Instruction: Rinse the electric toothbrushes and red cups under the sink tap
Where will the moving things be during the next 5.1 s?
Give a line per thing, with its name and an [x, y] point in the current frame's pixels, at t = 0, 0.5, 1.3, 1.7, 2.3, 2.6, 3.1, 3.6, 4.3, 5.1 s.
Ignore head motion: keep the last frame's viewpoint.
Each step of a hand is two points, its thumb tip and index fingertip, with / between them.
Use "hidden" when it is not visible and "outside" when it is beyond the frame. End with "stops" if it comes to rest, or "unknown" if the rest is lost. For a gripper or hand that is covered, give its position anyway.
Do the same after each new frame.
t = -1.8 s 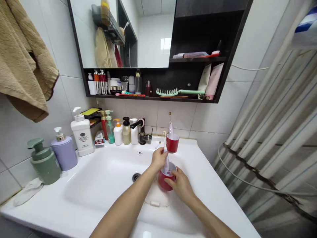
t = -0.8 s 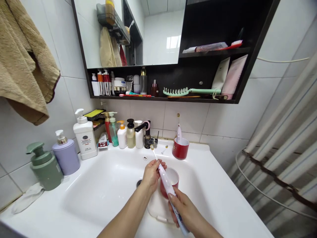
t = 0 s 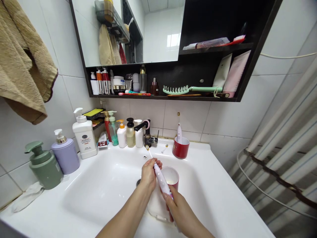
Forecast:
red cup: [171, 179] [171, 179] [171, 179] [171, 179] [171, 179] [171, 179] [171, 179] [171, 179] [171, 179] [200, 189]
Hello Kitty electric toothbrush: [166, 190] [166, 191] [171, 186] [174, 183] [166, 192] [166, 192] [168, 193] [168, 193] [176, 169] [198, 164]
white toothbrush head: [150, 153] [149, 154] [157, 150] [160, 148] stops
white toothbrush head: [165, 148] [165, 148] [165, 148] [162, 146] [151, 151] [151, 151] [156, 153] [157, 152] [183, 130] [206, 137]
left hand: [156, 159]/[156, 160] [155, 160]/[156, 161] [162, 151]/[160, 150] [166, 152]/[166, 151] [153, 156]/[152, 158] [156, 155]/[155, 158] [162, 158]/[161, 161] [164, 158]/[164, 162] [166, 166]/[165, 163] [196, 188]/[200, 188]
right hand: [164, 192]/[161, 191] [165, 191]/[162, 193] [169, 188]/[166, 189] [174, 183]/[168, 184] [165, 194]/[163, 197] [165, 194]/[163, 199] [166, 192]/[165, 199] [165, 192]/[163, 197] [174, 162]/[171, 162] [196, 161]/[193, 167]

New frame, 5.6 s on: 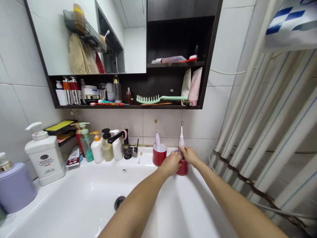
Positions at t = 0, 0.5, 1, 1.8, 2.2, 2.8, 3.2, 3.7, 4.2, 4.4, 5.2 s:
red cup: [159, 155] [160, 161] [149, 204] [143, 196] stops
pink and blue electric toothbrush: [158, 141] [159, 145] [148, 179] [140, 220] [138, 220] [136, 215] [133, 219] [143, 203] [144, 203] [139, 213] [138, 215]
white toothbrush head: [140, 157] [140, 157] [140, 157] [140, 157] [140, 157] [140, 157] [140, 157] [139, 158] [137, 159] [127, 164] [131, 164]
white toothbrush head: [182, 128] [177, 129] stops
white toothbrush head: [156, 126] [159, 128] [148, 152] [127, 171] [126, 170] [126, 167] [125, 164] [144, 156] stops
left hand: [180, 164]/[185, 165] [158, 161]/[160, 162] [144, 205]/[147, 202] [129, 175]/[132, 181] [129, 174]/[130, 181] [131, 175]/[132, 178] [127, 172]/[129, 176] [146, 161]/[145, 161] [138, 162]/[137, 163] [129, 166]/[130, 170] [134, 173]/[135, 176]
right hand: [179, 150]/[178, 149] [178, 146]/[178, 142] [145, 178]/[146, 177] [132, 214]/[130, 218] [129, 213]/[129, 219] [131, 210]/[130, 211] [127, 219]/[126, 220] [139, 205]/[138, 199] [141, 204]/[139, 199] [135, 212]/[133, 210] [133, 213]/[133, 215]

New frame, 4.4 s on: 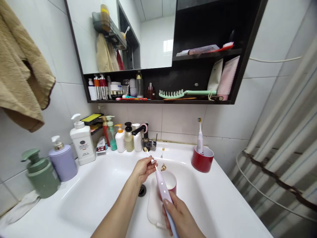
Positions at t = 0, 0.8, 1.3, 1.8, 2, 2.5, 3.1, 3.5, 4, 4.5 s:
red cup: [168, 185] [168, 185] [168, 185] [168, 185] [168, 185] [167, 192] [179, 158] [181, 154] [178, 152] [178, 152]
pink and blue electric toothbrush: [166, 199] [166, 200] [168, 203] [167, 204] [168, 190] [168, 171] [180, 143] [180, 139] [177, 137] [177, 137]
white toothbrush head: [149, 155] [154, 156] [157, 158] [157, 156] [171, 145] [168, 144] [182, 124] [180, 122] stops
left hand: [152, 157]/[154, 161] [159, 164]/[160, 166] [160, 164]/[162, 167] [161, 162]/[162, 167] [159, 162]/[160, 164] [163, 195]/[167, 192] [176, 156]/[179, 156] [179, 152]/[182, 148] [191, 147]/[172, 122] [167, 144]/[178, 169]
right hand: [163, 197]/[160, 196] [162, 197]/[161, 200] [165, 193]/[164, 202] [163, 195]/[161, 202] [167, 179]/[164, 182] [166, 168]/[164, 169] [180, 146]/[180, 144] [182, 145]/[184, 141] [194, 145]/[206, 125] [191, 151]/[194, 169]

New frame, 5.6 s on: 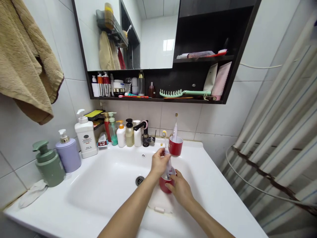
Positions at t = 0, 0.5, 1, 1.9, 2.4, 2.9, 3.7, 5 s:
red cup: [166, 182] [167, 175] stops
Hello Kitty electric toothbrush: [168, 165] [167, 175] [167, 182] [163, 181] [167, 182] [165, 178] [165, 177] [163, 183]
white toothbrush head: [165, 139] [149, 139] [153, 146] [150, 148] [152, 148] [158, 146] [160, 148] [160, 148]
white toothbrush head: [161, 146] [161, 146] [161, 146] [161, 146] [161, 146] [161, 146] [159, 145] [152, 148]
left hand: [170, 155]/[169, 151] [160, 152]/[158, 152] [158, 152]/[158, 153] [154, 154]/[155, 155] [155, 152]/[158, 153] [160, 148]/[158, 148] [164, 150]/[163, 149] [158, 153]/[156, 156]
right hand: [170, 183]/[169, 184] [173, 173]/[170, 166] [164, 181]/[162, 181] [161, 181]/[160, 183] [166, 183]/[164, 186] [165, 183]/[163, 182] [164, 184]/[161, 179] [160, 183]/[159, 188]

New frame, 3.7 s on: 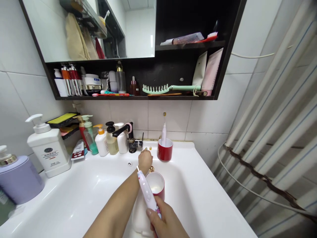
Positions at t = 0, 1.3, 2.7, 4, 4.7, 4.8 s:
red cup: [156, 187] [156, 187] [156, 187] [191, 165] [189, 155] [189, 155]
red cup: [165, 149] [165, 149] [165, 149] [165, 149] [166, 163] [164, 174]
Hello Kitty electric toothbrush: [150, 198] [147, 208] [151, 206] [194, 147] [187, 141] [187, 141]
pink and blue electric toothbrush: [164, 136] [164, 136] [164, 136] [164, 136] [167, 147] [167, 157]
white toothbrush head: [164, 118] [164, 118] [164, 118] [164, 118] [173, 126] [175, 136]
white toothbrush head: [147, 150] [133, 159] [140, 154] [197, 124] [188, 121] [188, 121]
left hand: [152, 156]/[150, 155] [140, 165]/[139, 169] [140, 164]/[145, 167] [192, 165]/[194, 165] [164, 165]/[166, 164] [162, 178]/[164, 175]
right hand: [147, 210]/[144, 202] [142, 211]/[142, 216] [150, 194]/[146, 203] [192, 148]/[191, 147] [175, 151]/[175, 145] [166, 159]/[166, 155]

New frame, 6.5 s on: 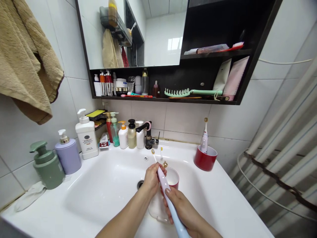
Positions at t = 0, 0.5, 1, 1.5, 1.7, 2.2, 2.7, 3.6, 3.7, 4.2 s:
pink and blue electric toothbrush: [170, 200] [168, 201] [168, 202] [173, 194] [174, 189] [177, 188] [172, 195] [173, 198] stops
white toothbrush head: [155, 157] [153, 157] [152, 157] [163, 150] [170, 149] [168, 151] stops
left hand: [160, 163]/[161, 166] [158, 162]/[160, 166] [158, 162]/[159, 165] [164, 152]/[166, 156] [175, 151]/[175, 156] [168, 153]/[162, 152] [160, 158]/[161, 157] [167, 163]/[166, 164] stops
right hand: [166, 187]/[164, 195] [164, 190]/[160, 190] [164, 189]/[163, 197] [171, 188]/[169, 195] [173, 184]/[169, 190] [176, 183]/[171, 189] [170, 189]/[168, 195] stops

